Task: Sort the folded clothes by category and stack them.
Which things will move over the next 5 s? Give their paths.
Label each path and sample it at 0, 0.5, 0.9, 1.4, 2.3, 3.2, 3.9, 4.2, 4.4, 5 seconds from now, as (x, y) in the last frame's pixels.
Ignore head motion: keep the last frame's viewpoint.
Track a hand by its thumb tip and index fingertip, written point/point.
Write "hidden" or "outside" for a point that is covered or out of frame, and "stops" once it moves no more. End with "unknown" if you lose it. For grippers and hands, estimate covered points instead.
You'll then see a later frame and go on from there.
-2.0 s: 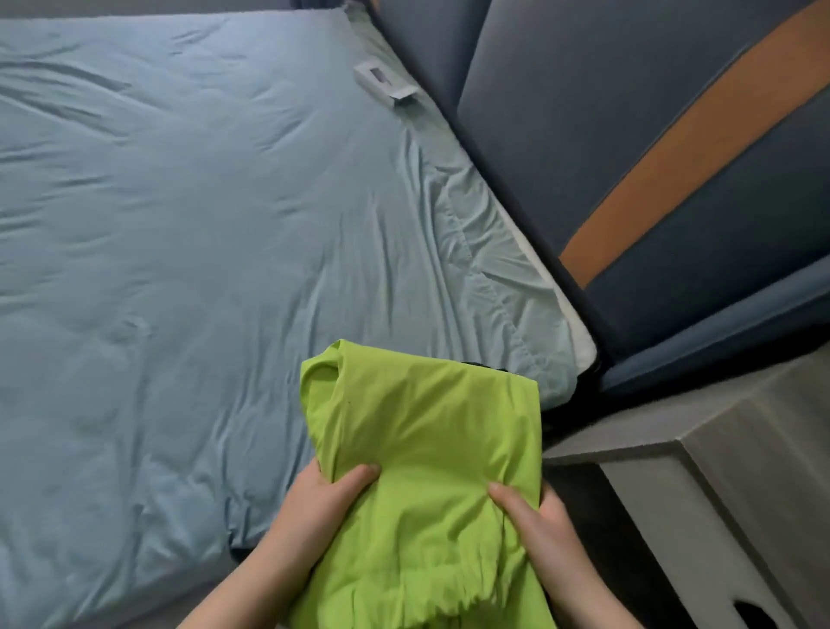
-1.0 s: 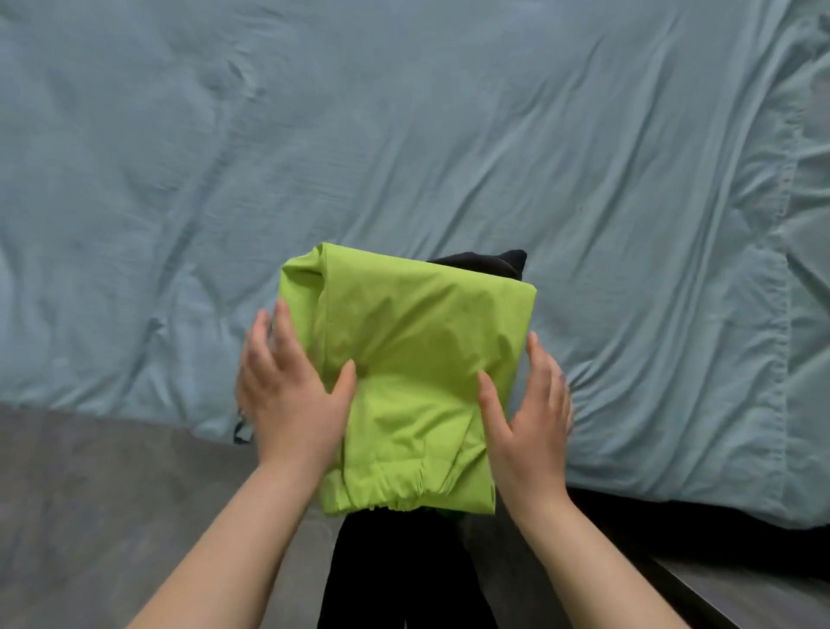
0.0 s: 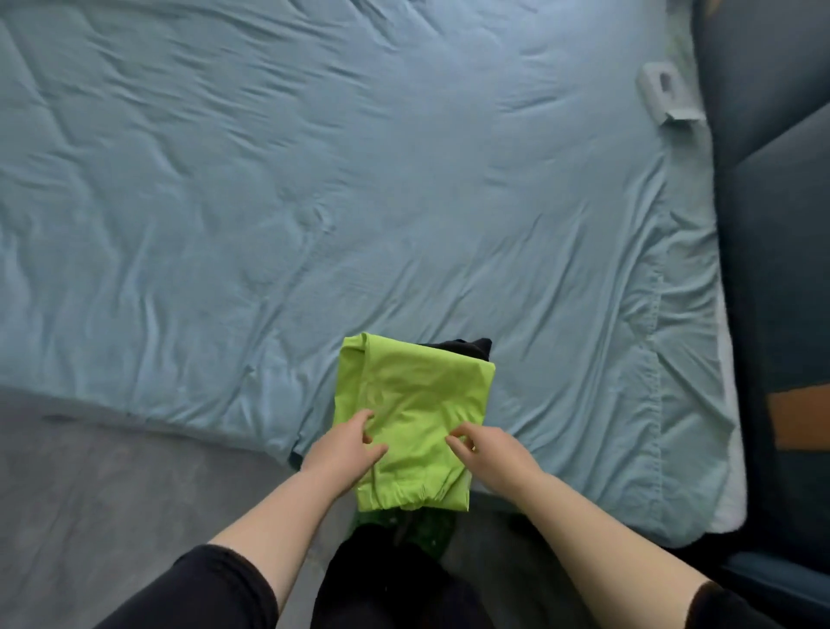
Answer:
left hand: (388, 445)/(375, 408) outside/(244, 618) outside outside outside outside outside outside outside outside
right hand: (447, 437)/(452, 438) (401, 537)/(402, 549) outside outside outside outside outside outside outside outside

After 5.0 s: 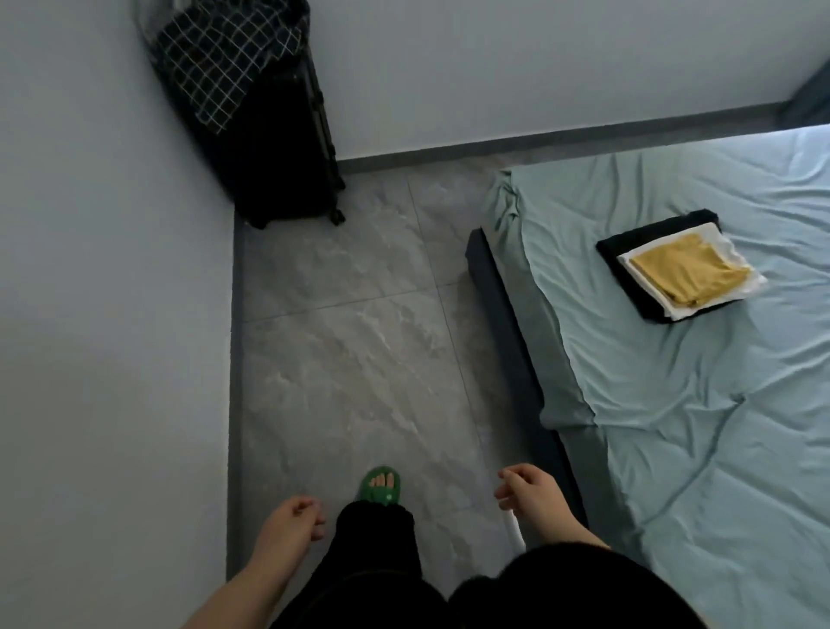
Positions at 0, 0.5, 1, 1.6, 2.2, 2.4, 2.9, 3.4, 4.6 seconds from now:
stack of folded yellow, white and black shirts: (683, 267) (683, 267) (683, 267) (683, 267) (683, 267) (683, 267) (684, 268) (681, 268) (671, 455)
left hand: (314, 505)/(322, 512) (406, 316)/(411, 321) (477, 214)/(475, 224) (595, 217)/(596, 223) (708, 253)/(722, 244) (693, 264)/(706, 251) (671, 238)/(649, 227) (684, 241)/(678, 241) (729, 418)/(718, 427)
right hand: (504, 478)/(498, 484) (539, 412)/(533, 417) (598, 264)/(593, 264) (625, 302)/(623, 295) (704, 263)/(726, 262) (692, 276)/(714, 278) (719, 281)/(705, 314) (717, 261)/(694, 291) (746, 530)/(706, 535)

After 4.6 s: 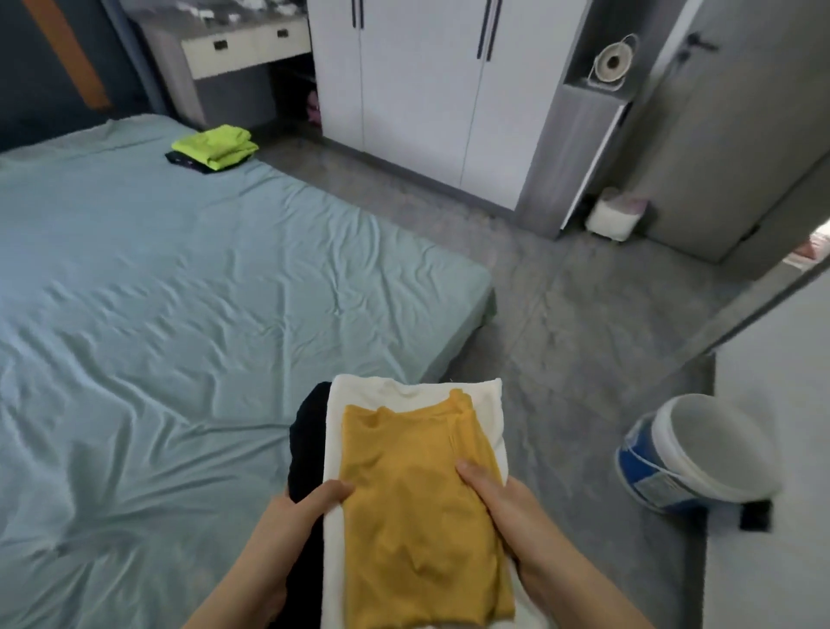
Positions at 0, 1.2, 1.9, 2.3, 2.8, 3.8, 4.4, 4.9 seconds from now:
stack of folded yellow, white and black shirts: (409, 512) (659, 246) (648, 170) (603, 118) (550, 92) (420, 70) (354, 59) (316, 67)
left hand: (355, 493)/(351, 486) (642, 211)/(626, 221) (631, 149)/(617, 163) (587, 100)/(579, 108) (536, 81)/(528, 89) (410, 60)/(402, 70) (344, 52)/(339, 61) (311, 64)/(307, 74)
right hand: (455, 459)/(449, 463) (707, 217)/(694, 235) (672, 146)/(667, 154) (622, 92)/(615, 109) (560, 68)/(554, 80) (417, 49)/(416, 64) (348, 40)/(348, 53) (302, 51)/(303, 62)

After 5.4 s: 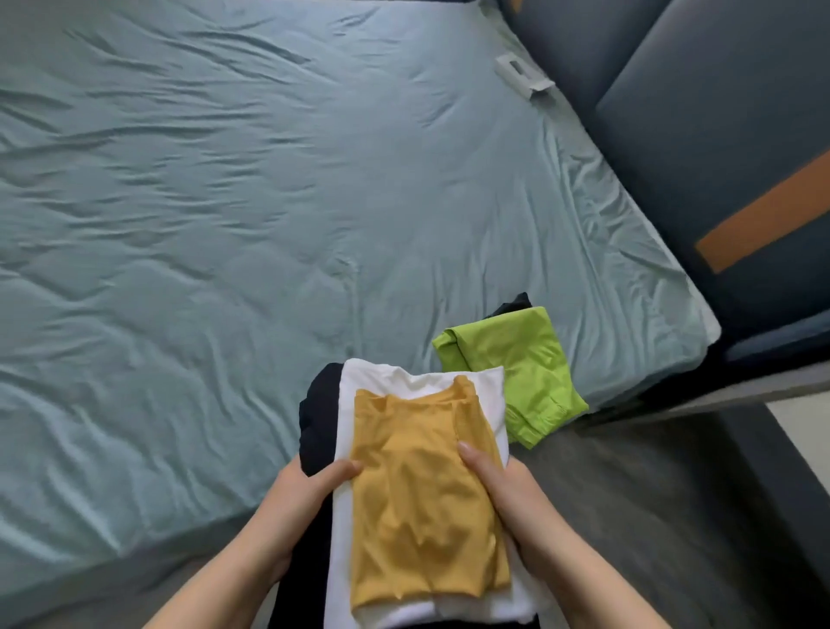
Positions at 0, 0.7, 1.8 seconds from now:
stack of folded yellow, white and black shirts: (412, 493) (375, 390) (386, 400)
left hand: (361, 466)/(359, 448) (344, 394)/(320, 398) (396, 404)/(370, 368)
right hand: (459, 445)/(449, 446) (406, 370)/(411, 384) (391, 386)/(389, 358)

